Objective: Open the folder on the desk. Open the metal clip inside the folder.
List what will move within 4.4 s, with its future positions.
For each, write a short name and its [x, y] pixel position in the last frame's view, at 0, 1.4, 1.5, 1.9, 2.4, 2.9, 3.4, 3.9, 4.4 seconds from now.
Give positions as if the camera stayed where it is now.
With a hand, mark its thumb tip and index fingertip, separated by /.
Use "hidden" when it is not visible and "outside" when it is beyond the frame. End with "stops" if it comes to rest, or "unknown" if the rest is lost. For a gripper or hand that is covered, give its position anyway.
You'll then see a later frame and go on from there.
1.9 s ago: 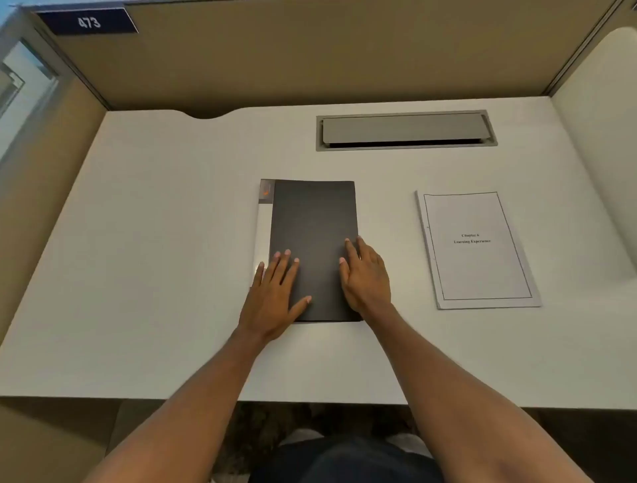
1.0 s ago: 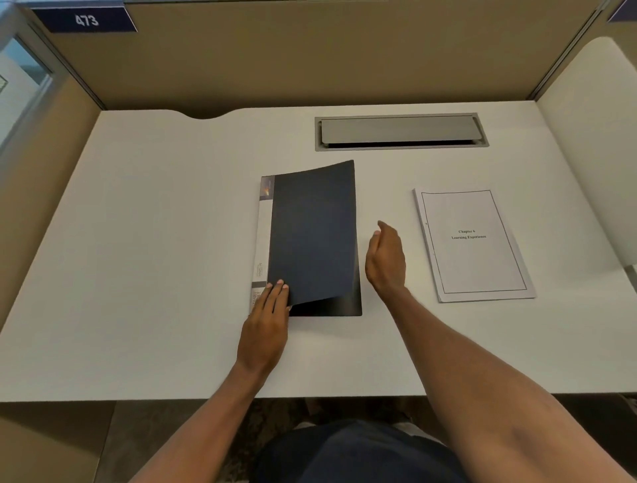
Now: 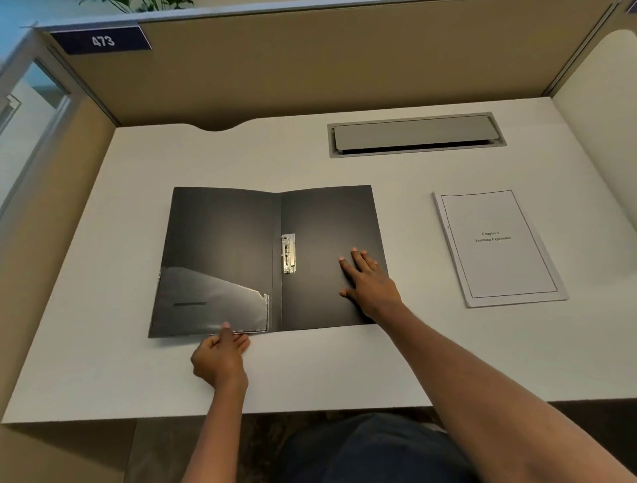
left hand: [229, 327]/[234, 336] [301, 289]/[257, 256] [301, 290]/[256, 256] [301, 290]/[258, 256] [302, 289]/[257, 256] [304, 289]/[257, 255] [305, 287]/[258, 254] [300, 282]/[258, 257] [323, 272]/[293, 251]
right hand: [342, 288]/[343, 254] [284, 265]/[310, 245] [284, 265]/[309, 245] [283, 264]/[307, 243] [283, 255]/[293, 246] [286, 223]/[280, 220] [291, 221]/[287, 223] [288, 217]/[286, 215] [321, 218]/[327, 205]

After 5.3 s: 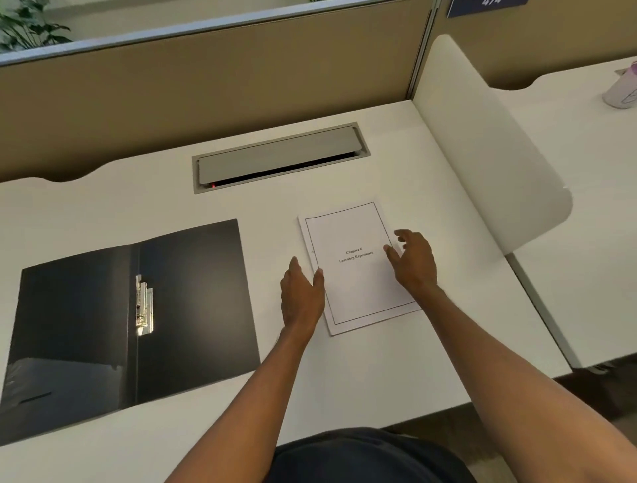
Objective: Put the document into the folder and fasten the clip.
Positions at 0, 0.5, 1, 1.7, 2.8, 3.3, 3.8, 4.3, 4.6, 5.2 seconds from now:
white printed document: [358, 265] [359, 264] [362, 264] [354, 260] [214, 299] [210, 301] [205, 302] stops
left hand: [318, 270]/[292, 257] [333, 266]/[304, 259] [323, 268]/[318, 267] [312, 272]/[309, 265] [153, 307]/[155, 303] [129, 313]/[123, 300] [133, 318]/[125, 301] [134, 318]/[125, 301] [132, 313]/[126, 299] [132, 253]/[141, 249]
right hand: [388, 247]/[397, 234] [390, 256]/[404, 242] [392, 259]/[405, 244] [390, 248]/[406, 237] [252, 291]/[247, 294] [237, 292]/[238, 289] [231, 292]/[235, 289] [224, 289]/[232, 288] [221, 281]/[234, 287] [232, 288]/[243, 280]

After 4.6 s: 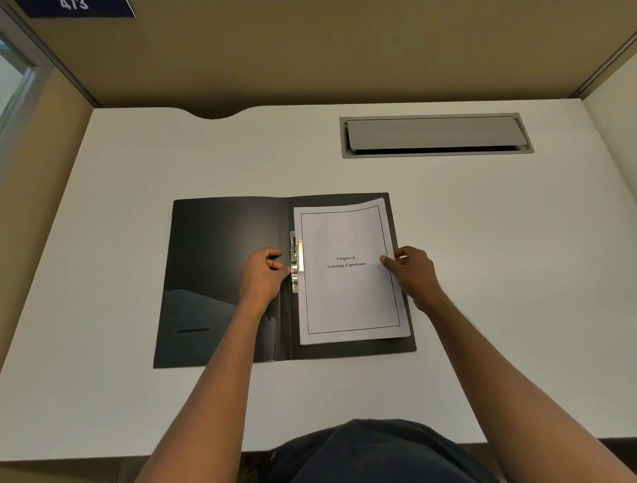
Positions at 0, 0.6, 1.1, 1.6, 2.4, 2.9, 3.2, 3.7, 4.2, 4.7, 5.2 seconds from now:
left hand: [288, 268]/[278, 253] [294, 207]/[296, 206] [290, 211]/[294, 211] [322, 206]/[329, 200] [328, 210]/[340, 205] [295, 202]/[300, 210] [295, 213]/[294, 204] [292, 217]/[294, 208] [291, 215]/[292, 204] [295, 228]/[288, 236] [288, 236]/[288, 241]
right hand: [381, 256]/[391, 264] [391, 265]/[397, 259] [389, 267]/[392, 270] [364, 348]/[354, 346] [358, 349]/[349, 344] [387, 287]/[388, 278] [383, 267]/[396, 259] [385, 274]/[391, 252] [383, 280]/[390, 256] stops

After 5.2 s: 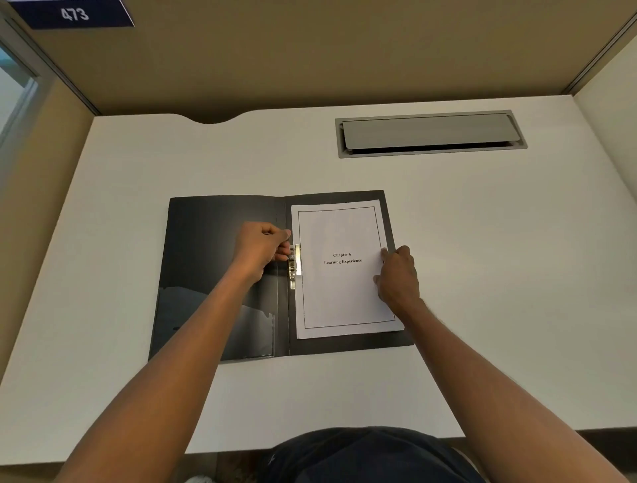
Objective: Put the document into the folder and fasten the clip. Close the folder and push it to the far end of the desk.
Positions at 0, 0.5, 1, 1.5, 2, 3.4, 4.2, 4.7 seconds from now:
black folder: [282, 273] [282, 273] [282, 273] [282, 273] [282, 273] [282, 272] [294, 277] [341, 275]
left hand: [287, 234]/[287, 240] [289, 269]/[287, 268] [293, 281]/[291, 286] [296, 282]/[293, 289] [290, 283]/[289, 286] [192, 281]/[168, 278] [201, 211]/[200, 224] [318, 199]/[314, 192]
right hand: [383, 275]/[389, 250] [384, 274]/[387, 255] [381, 273]/[386, 255] [381, 273]/[386, 258] [379, 276]/[386, 257] [329, 338]/[336, 303] [332, 340]/[339, 305] [346, 294]/[346, 277]

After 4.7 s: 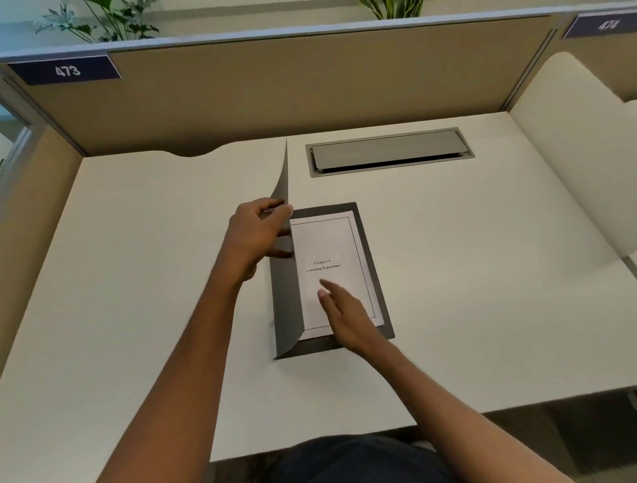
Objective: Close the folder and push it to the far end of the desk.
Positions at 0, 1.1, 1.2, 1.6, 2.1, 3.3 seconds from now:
black folder: [317, 277] [326, 274] [325, 274] [324, 277] [323, 276] [265, 208]
left hand: [285, 206]/[284, 202] [350, 285]/[348, 253] [351, 288]/[348, 253] [296, 278]/[276, 253] [285, 266]/[278, 263] [223, 203]/[216, 203]
right hand: [320, 291]/[321, 278] [355, 287]/[369, 261] [355, 287]/[364, 262] [345, 300]/[355, 267] [345, 303]/[354, 270] [285, 206]/[304, 188]

